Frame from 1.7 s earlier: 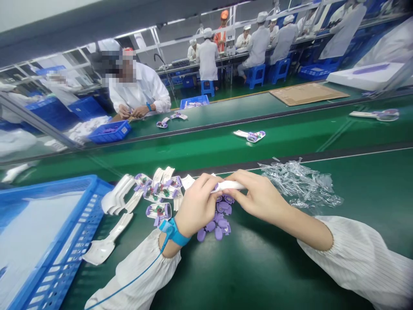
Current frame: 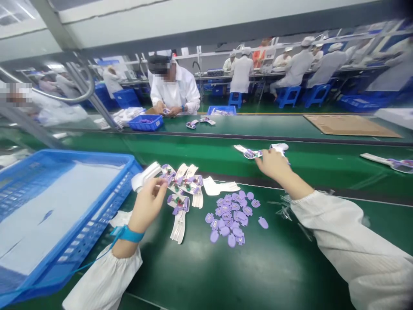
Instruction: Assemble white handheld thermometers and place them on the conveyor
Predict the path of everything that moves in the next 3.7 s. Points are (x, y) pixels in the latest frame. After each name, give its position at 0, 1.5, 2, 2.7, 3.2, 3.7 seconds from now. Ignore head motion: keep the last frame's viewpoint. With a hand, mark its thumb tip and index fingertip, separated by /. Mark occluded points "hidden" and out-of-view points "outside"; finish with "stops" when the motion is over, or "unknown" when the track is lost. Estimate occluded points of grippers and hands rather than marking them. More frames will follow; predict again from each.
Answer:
white and purple handheld thermometer: (279, 151) (231, 150) stops
open thermometer half-shell with electronics: hidden (336, 197) outside hidden hidden outside
open thermometer half-shell with electronics: (178, 213) outside outside hidden hidden outside
open thermometer half-shell with electronics: (195, 189) (195, 189) (195, 189) (195, 189) (182, 207) outside
open thermometer half-shell with electronics: hidden (176, 180) (176, 180) (176, 180) (177, 174) (194, 183)
left hand: (169, 182)/(169, 182) (347, 214)/(330, 187) outside (176, 190)/(169, 188) (183, 182)/(168, 170) (210, 195)/(204, 176)
right hand: (249, 163)/(251, 156) outside outside (300, 213)/(290, 207) (196, 199)/(193, 196) outside

